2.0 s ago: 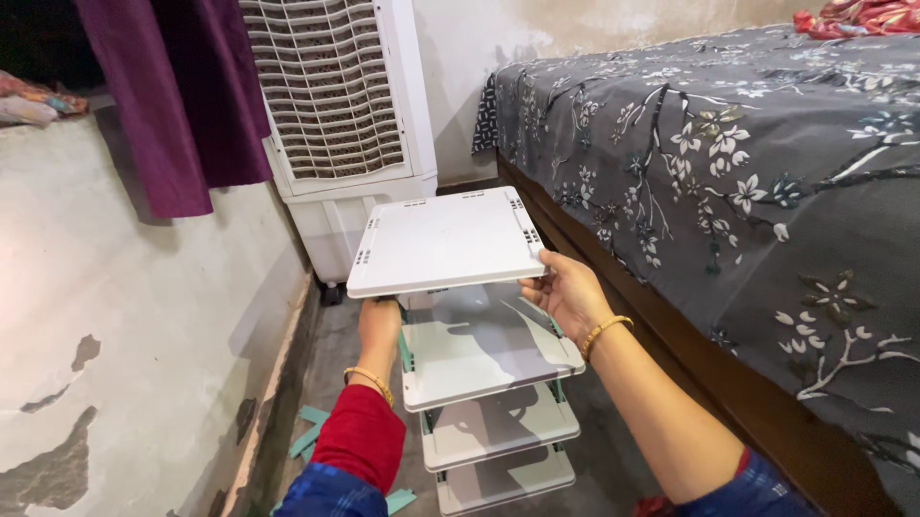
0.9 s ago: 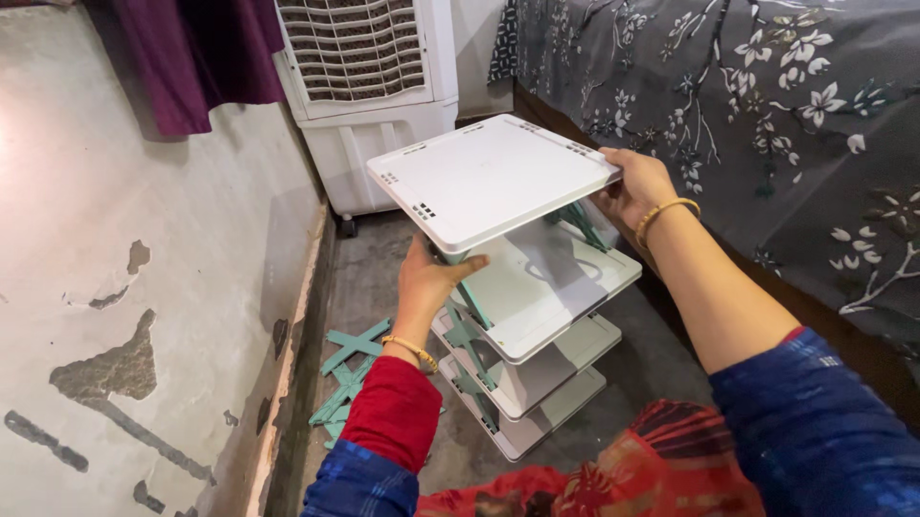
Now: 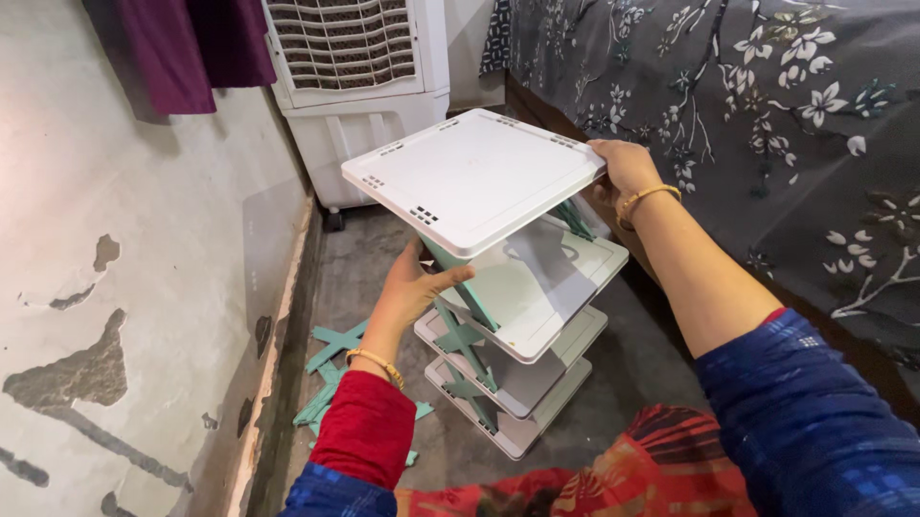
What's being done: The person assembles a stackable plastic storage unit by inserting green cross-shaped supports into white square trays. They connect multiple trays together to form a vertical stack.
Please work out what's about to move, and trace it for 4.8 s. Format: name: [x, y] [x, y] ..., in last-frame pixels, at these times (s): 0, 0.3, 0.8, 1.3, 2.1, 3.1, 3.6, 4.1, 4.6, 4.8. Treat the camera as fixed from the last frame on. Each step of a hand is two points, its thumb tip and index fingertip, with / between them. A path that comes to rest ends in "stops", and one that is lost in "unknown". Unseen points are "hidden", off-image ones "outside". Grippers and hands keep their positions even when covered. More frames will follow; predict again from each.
white square plastic tray: [474, 172] [470, 180] [463, 177] [456, 185] [439, 200] [448, 189] [453, 172] [456, 156] stops
white tray stack with green cross supports: [515, 323] [514, 327] [505, 347] [490, 360] [477, 339] [467, 304] [473, 299] [484, 301] [477, 287] [471, 282]
left hand: [472, 271]/[441, 238] [457, 253]/[444, 252] [452, 263]/[455, 259] [466, 256]/[447, 274] [475, 264]/[448, 277] [466, 264]/[457, 274] [459, 260]/[458, 271] [470, 267]/[420, 260] [515, 254]/[486, 236] [519, 249]/[484, 220]
right hand: [598, 141]/[586, 149] [589, 136]/[583, 147] [431, 273]/[421, 219] [481, 245]/[456, 211] [511, 248]/[476, 225] [504, 236]/[495, 215] [503, 236]/[522, 208] [519, 236]/[535, 207] [512, 229]/[525, 203] [517, 227]/[532, 201]

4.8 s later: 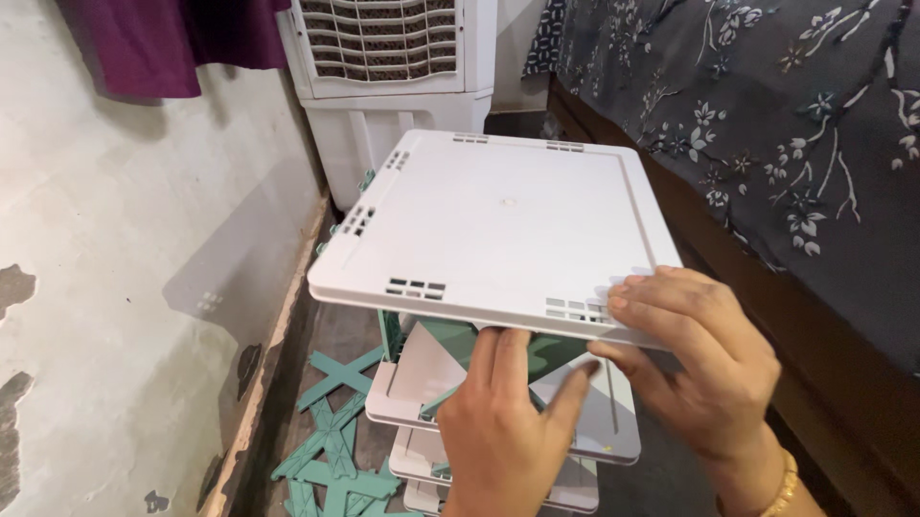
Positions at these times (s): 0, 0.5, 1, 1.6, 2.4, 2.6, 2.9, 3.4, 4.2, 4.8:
white square plastic tray: [503, 211] [508, 223] [501, 233] [492, 248] [492, 295] [497, 272] [502, 260] [512, 225] [497, 244] [487, 248]
white tray stack with green cross supports: [500, 416] [494, 408] [480, 409] [477, 421] [484, 463] stops
left hand: [583, 368]/[531, 314] [571, 380]/[535, 328] [567, 379]/[535, 330] [569, 382]/[534, 339] [526, 319]/[540, 353] [514, 331]/[533, 364] [519, 351]/[528, 359] [523, 360]/[527, 360] [524, 349]/[528, 346] [520, 346]/[516, 344]
right hand: [589, 345]/[619, 304] [594, 369]/[621, 325] [594, 386]/[606, 341] [579, 356]/[596, 345] [683, 294]/[613, 290] [652, 301]/[627, 261] [653, 308]/[637, 251] [679, 300]/[667, 234] [640, 302]/[616, 274] [627, 307]/[601, 304]

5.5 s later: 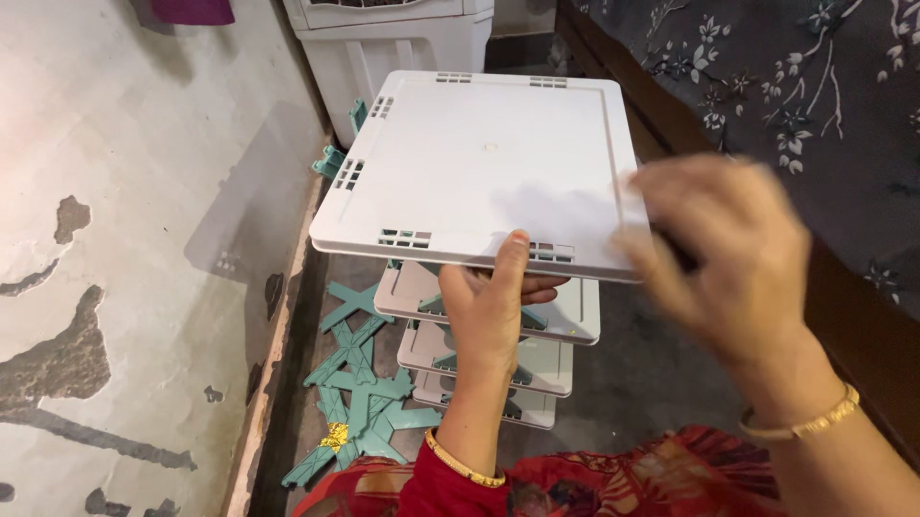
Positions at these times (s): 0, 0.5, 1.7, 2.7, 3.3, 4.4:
white square plastic tray: [489, 161] [495, 167] [464, 208] [472, 223] [452, 195] [446, 175]
white tray stack with green cross supports: [492, 339] [492, 339] [477, 354] [476, 367] [452, 342] [450, 335]
left hand: [518, 234]/[518, 240] [528, 238]/[530, 243] [517, 224]/[515, 231] [404, 252]/[416, 232] [427, 234]/[439, 216] [446, 265]/[449, 244]
right hand: [597, 239]/[622, 182] [553, 275]/[557, 245] [542, 274]/[559, 241] [431, 267]/[413, 232] [447, 229]/[423, 207] [426, 250]/[432, 230]

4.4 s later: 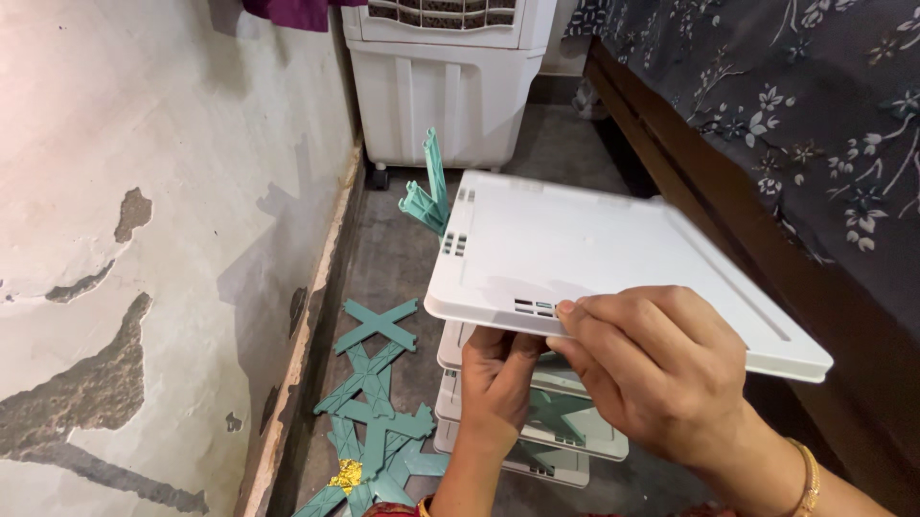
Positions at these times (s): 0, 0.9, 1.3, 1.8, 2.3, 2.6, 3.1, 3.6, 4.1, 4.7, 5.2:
white square plastic tray: [592, 258] [579, 273] [585, 262] [576, 251] [583, 291] [590, 295] [588, 287] [630, 263] [710, 304] [676, 259] [685, 228]
white tray stack with green cross supports: [538, 411] [532, 410] [535, 400] [524, 412] [531, 419] [545, 416] [557, 406] [564, 385] [596, 445] [579, 448] [577, 424]
left hand: [531, 331]/[534, 308] [538, 334]/[542, 312] [540, 330]/[545, 315] [542, 336]/[557, 325] [532, 321]/[544, 301] [480, 317]/[486, 296] [441, 311]/[436, 308] [532, 375]/[509, 361] [427, 337]/[425, 326] [492, 308]/[453, 245] [576, 317]/[502, 244]
right hand: [557, 333]/[570, 314] [561, 342]/[568, 316] [564, 334]/[570, 310] [563, 334]/[575, 324] [549, 323]/[562, 302] [709, 336]/[740, 299] [668, 404]/[679, 379] [693, 317]/[706, 300] [777, 400]/[846, 359] [697, 343]/[690, 333] [691, 339]/[693, 336]

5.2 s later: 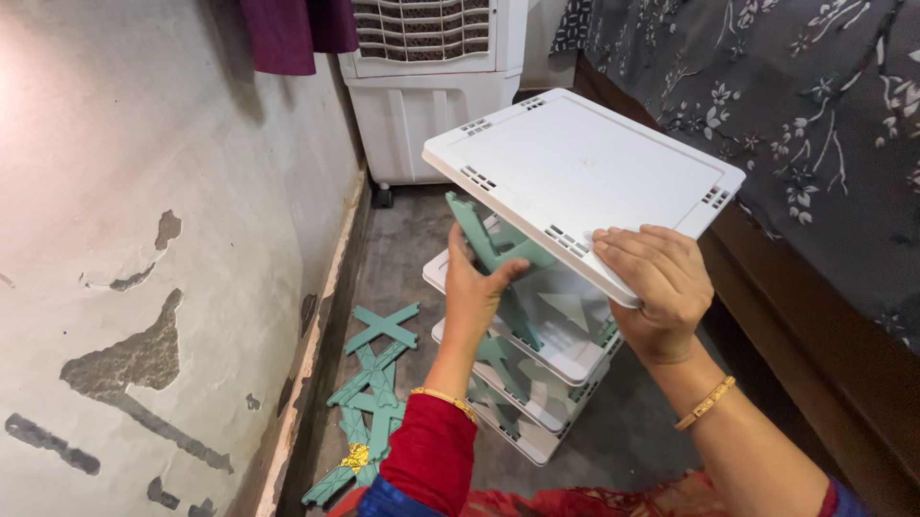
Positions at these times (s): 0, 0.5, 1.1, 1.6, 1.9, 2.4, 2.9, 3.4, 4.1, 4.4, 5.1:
white square plastic tray: [584, 169] [570, 178] [568, 178] [566, 178] [562, 178] [573, 178] [582, 182] [574, 184] [570, 171] [577, 177] [580, 176]
left hand: [531, 261]/[473, 214] [534, 262]/[485, 227] [531, 261]/[489, 233] [531, 261]/[487, 234] [564, 280]/[502, 226] [565, 275]/[570, 240] [569, 275]/[575, 240] [572, 261]/[571, 239] [573, 261]/[569, 237] [560, 249]/[572, 233] [538, 297]/[568, 242]
right hand: [597, 250]/[597, 246] [594, 251]/[593, 244] [589, 253]/[598, 253] [582, 263]/[594, 259] [591, 272]/[594, 259] [595, 303]/[633, 288] [570, 304]/[587, 291] [558, 278]/[567, 258] [555, 273]/[569, 252] [546, 278]/[550, 258] [551, 264]/[543, 248]

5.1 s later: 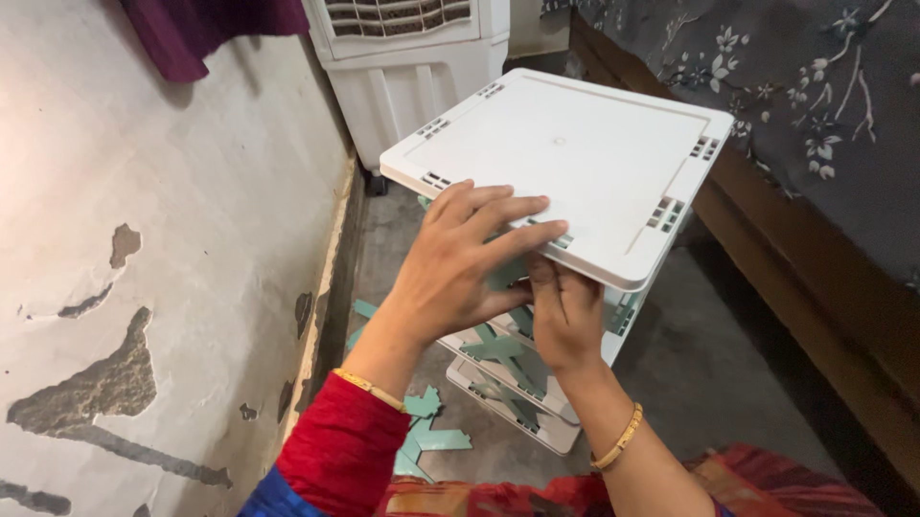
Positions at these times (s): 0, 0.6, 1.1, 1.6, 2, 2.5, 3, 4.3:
white square plastic tray: [558, 152] [548, 156] [545, 154] [547, 152] [545, 157] [534, 151] [521, 151] [546, 153]
white tray stack with green cross supports: [517, 352] [515, 353] [510, 353] [512, 348] [514, 347] [514, 347] [514, 347] [543, 352]
left hand: [522, 294]/[548, 231] [550, 256]/[539, 216] [549, 248]/[536, 217] [545, 278]/[524, 201] [540, 273]/[500, 201] [528, 243]/[512, 202] [531, 239]/[513, 205] [455, 241]/[477, 222]
right hand: [536, 255]/[527, 237] [565, 225]/[555, 218] [560, 232]/[555, 225] [571, 238]/[550, 223] [546, 322]/[554, 315] [521, 260]/[526, 229] [522, 248]/[523, 229] [588, 269]/[593, 252]

